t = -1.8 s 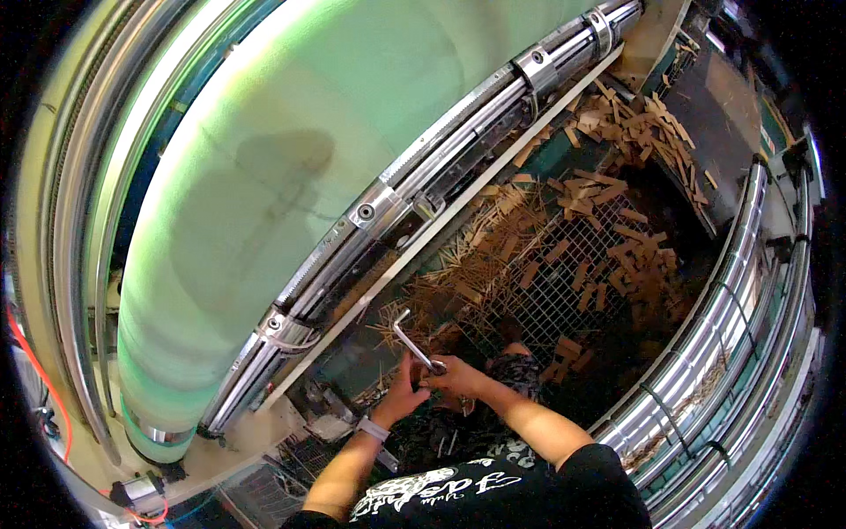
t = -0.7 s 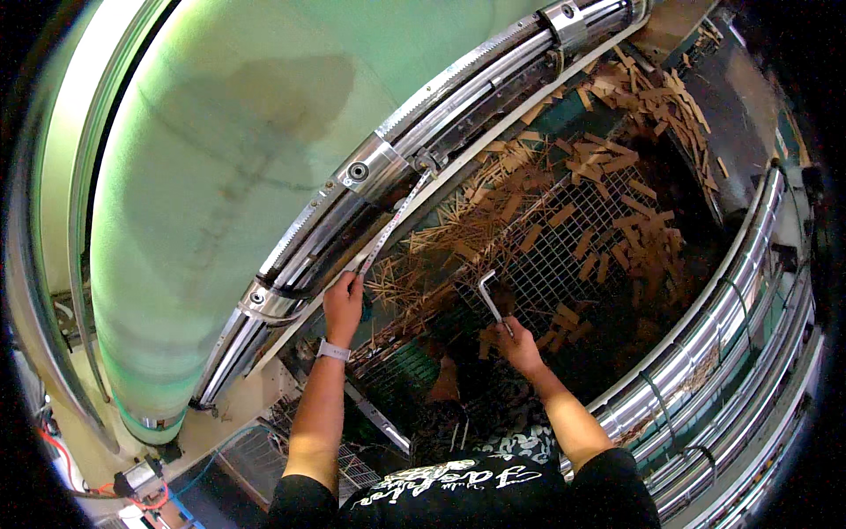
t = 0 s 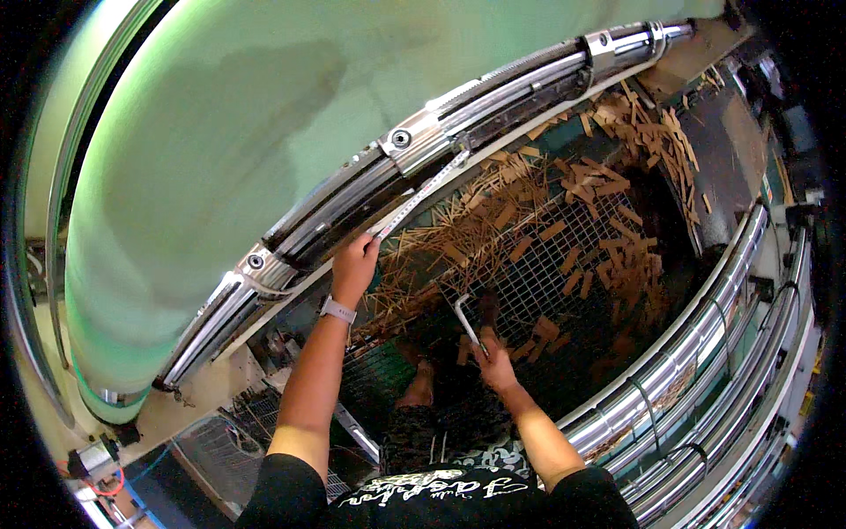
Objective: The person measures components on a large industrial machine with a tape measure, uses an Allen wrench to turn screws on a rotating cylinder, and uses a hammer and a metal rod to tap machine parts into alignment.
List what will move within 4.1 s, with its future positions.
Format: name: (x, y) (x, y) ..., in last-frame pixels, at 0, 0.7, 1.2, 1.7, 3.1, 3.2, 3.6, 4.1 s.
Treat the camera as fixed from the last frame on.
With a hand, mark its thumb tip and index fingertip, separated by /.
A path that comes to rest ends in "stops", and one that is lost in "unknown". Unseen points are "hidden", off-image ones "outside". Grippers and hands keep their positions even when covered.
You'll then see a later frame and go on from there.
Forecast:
silver Allen wrench: (468, 324) (291, 274) (283, 288) (243, 295) (285, 294) (283, 298) (268, 308) (332, 228)
tape measure: (416, 198) (302, 285) (310, 274) (297, 280) (318, 267) (318, 265) (314, 268) (305, 274)
steel shaft collar with raised ring: (263, 270) (263, 270) (263, 270) hidden (273, 269) (273, 270) (272, 265) (296, 244)
left hand: (379, 240)/(373, 246) (274, 307)/(271, 304) (275, 304)/(270, 295) (272, 304)/(269, 303) (274, 309)/(269, 304) (273, 308)/(268, 304) (269, 315)/(264, 308) (268, 308)/(265, 306)
right hand: (475, 347)/(479, 341) (304, 298)/(308, 297) (287, 306)/(295, 303) (258, 282)/(253, 270) (282, 299)/(286, 305) (279, 303)/(284, 308) (264, 303)/(269, 304) (349, 241)/(352, 231)

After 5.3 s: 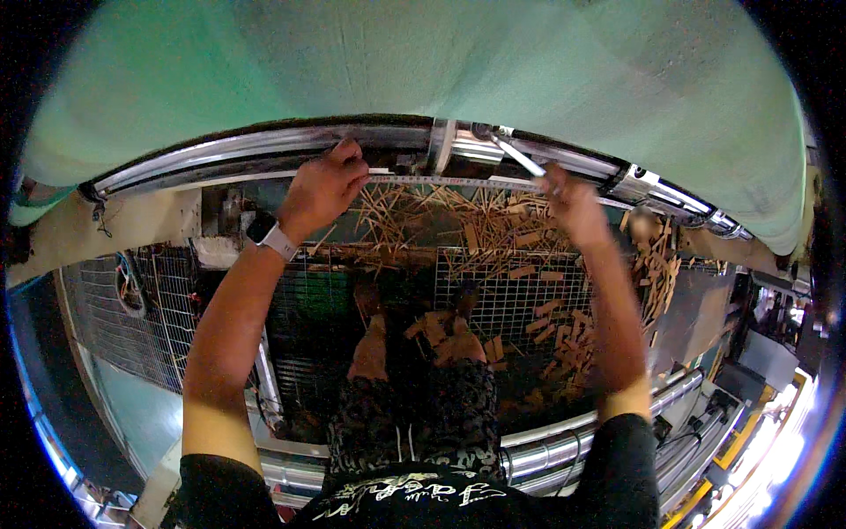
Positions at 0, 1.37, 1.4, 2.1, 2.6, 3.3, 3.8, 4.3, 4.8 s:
silver Allen wrench: (526, 161) (547, 150) (547, 149) (558, 171) (409, 321) (517, 289) (512, 292) (525, 278) (473, 182)
tape measure: (469, 183) (470, 182) (472, 181) (465, 194) (502, 194) (502, 176) (504, 174) (477, 178) (482, 179)
steel shaft collar with raised ring: (469, 145) (490, 147) (490, 147) (494, 147) (494, 147) (494, 147) (494, 147) (494, 147) (494, 140)
left hand: (361, 180)/(359, 174) (360, 182)/(361, 172) (361, 181)/(362, 172) (352, 184)/(355, 174) (368, 193)/(377, 182) (336, 171)/(344, 159) (336, 169)/(342, 157) (343, 175)/(353, 163) (357, 175)/(361, 165)
right hand: (546, 192)/(545, 186) (564, 174)/(570, 158) (565, 169)/(573, 153) (558, 185)/(560, 189) (426, 340)/(428, 343) (516, 311)/(507, 319) (511, 313)/(503, 318) (514, 298)/(504, 300) (463, 197)/(445, 205)

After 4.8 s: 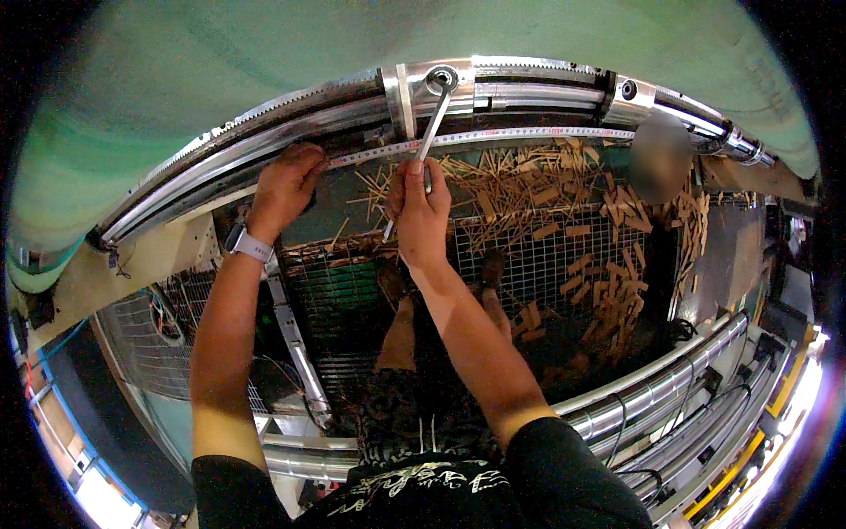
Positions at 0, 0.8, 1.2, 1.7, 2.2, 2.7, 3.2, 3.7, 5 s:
silver Allen wrench: (426, 143) (446, 130) (544, 98) (445, 130) (531, 98) (505, 156) (466, 127) (449, 120) (503, 137)
tape measure: (449, 139) (458, 139) (447, 139) (465, 136) (445, 139) (455, 138) (468, 134) (470, 134) (445, 131)
steel shaft collar with raised ring: (434, 93) (435, 91) (451, 91) (450, 89) (472, 88) (469, 90) (472, 88) (469, 87) (478, 105)
right hand: (418, 160)/(403, 174) (444, 162)/(431, 166) (552, 121)/(557, 125) (425, 152)/(412, 164) (564, 126)/(556, 105) (496, 180)/(482, 189) (445, 147)/(436, 160) (427, 134)/(414, 148) (494, 155)/(488, 159)

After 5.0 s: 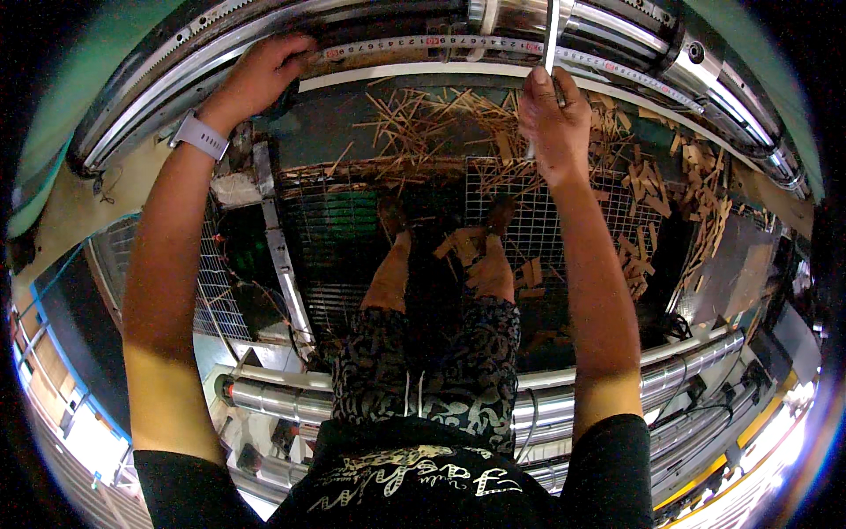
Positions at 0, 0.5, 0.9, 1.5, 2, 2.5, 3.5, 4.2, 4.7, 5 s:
silver Allen wrench: (550, 56) (540, 53) (534, 53) (531, 54) (530, 54) (555, 62) (587, 277) (729, 299) (739, 278) (743, 269)
tape measure: (476, 41) (474, 41) (480, 42) (481, 42) (480, 42) (488, 43) (427, 202) (687, 191) (736, 196) (737, 230)
steel shaft collar with raised ring: (524, 13) (521, 16) (520, 19) (519, 20) (518, 20) outside stops
left hand: (311, 57)/(314, 44) (311, 58)/(314, 47) (308, 58)/(311, 47) (307, 57)/(310, 47) (308, 58)/(310, 49) (307, 57)/(306, 47) (384, 198)/(381, 191) (689, 176)/(678, 169) (742, 185)/(738, 181) (749, 226)/(747, 222)
right hand: (536, 72)/(527, 77) (528, 71)/(519, 74) (516, 68)/(510, 85) (511, 68)/(503, 81) (513, 66)/(506, 87) (540, 77)/(527, 91) (581, 297)/(569, 304) (726, 306)/(716, 309) (738, 288)/(730, 287) (742, 282)/(736, 277)

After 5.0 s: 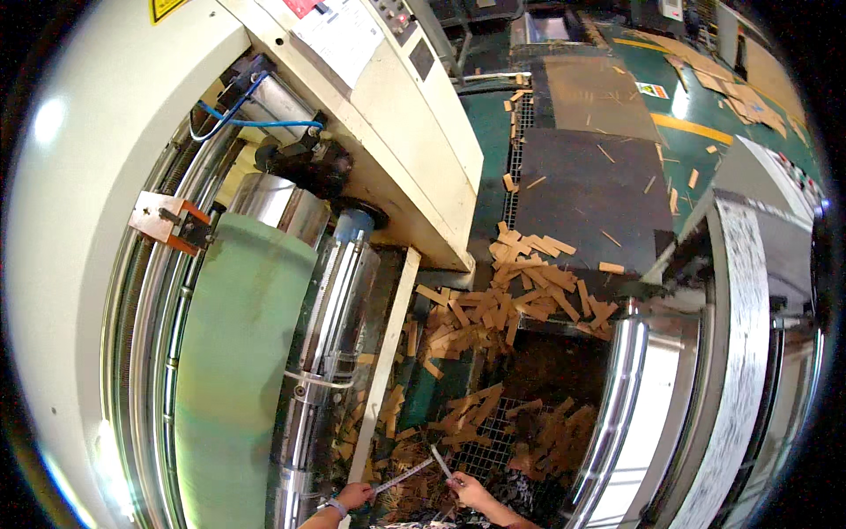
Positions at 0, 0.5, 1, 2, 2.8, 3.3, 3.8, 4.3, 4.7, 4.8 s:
silver Allen wrench: (443, 464) (470, 490) (500, 490) outside (319, 449) (323, 449) (326, 423) (313, 408) (309, 487) (302, 500)
tape measure: (399, 477) (421, 462) (432, 490) (321, 516) (325, 507) (325, 521) (321, 525) (318, 528) (321, 522) (324, 520)
steel shaft collar with socket screw: (297, 484) (297, 484) (297, 484) (297, 484) (297, 484) (293, 482) (302, 463) (308, 455) (282, 509) (281, 513)
left hand: (374, 491)/(369, 497) (398, 478)/(396, 484) (409, 510)/(412, 515) outside outside outside stops
right hand: (447, 479)/(447, 482) (492, 468)/(492, 471) (510, 499)/(513, 500) outside (333, 457)/(329, 451) (330, 457)/(330, 448) (337, 433)/(341, 421) (313, 411)/(310, 399) (308, 489)/(314, 489) (294, 491)/(294, 496)

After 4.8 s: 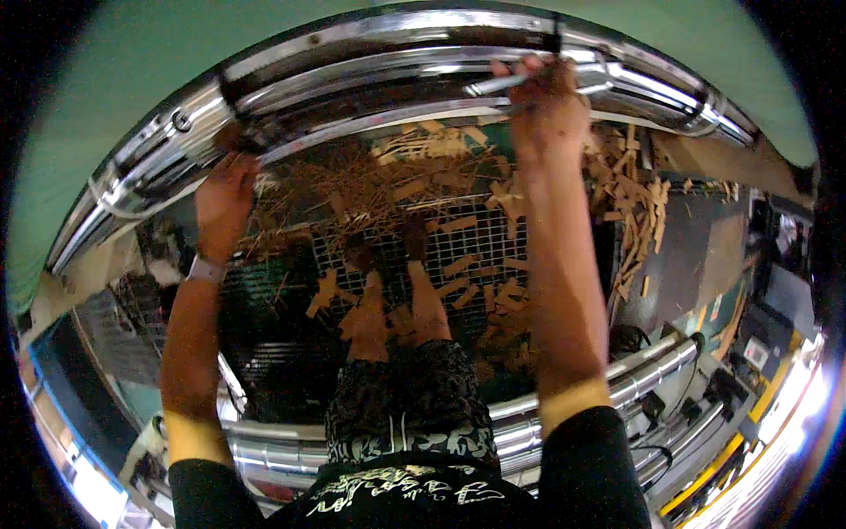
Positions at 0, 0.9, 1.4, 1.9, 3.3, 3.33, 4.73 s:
silver Allen wrench: (529, 79) (653, 95) (638, 97) (619, 100) (645, 89) (643, 90) hidden
tape measure: (383, 118) (368, 118) (382, 115) (379, 115) (343, 117) (343, 118) (333, 119)
steel shaft collar with socket screw: (588, 69) (595, 71) (592, 66) (580, 66) (593, 68) (590, 69) (624, 69)
left hand: (249, 172)/(248, 164) (256, 161)/(255, 157) (251, 162)/(247, 155) (247, 165)/(244, 161) (243, 161)/(242, 148) (243, 161)/(242, 149) (253, 153)/(249, 142)
right hand: (569, 64)/(541, 58) (671, 125)/(665, 114) (681, 92)/(678, 72) (607, 132)/(601, 133) (642, 132)/(641, 120) (640, 130)/(636, 123) (695, 82)/(687, 60)

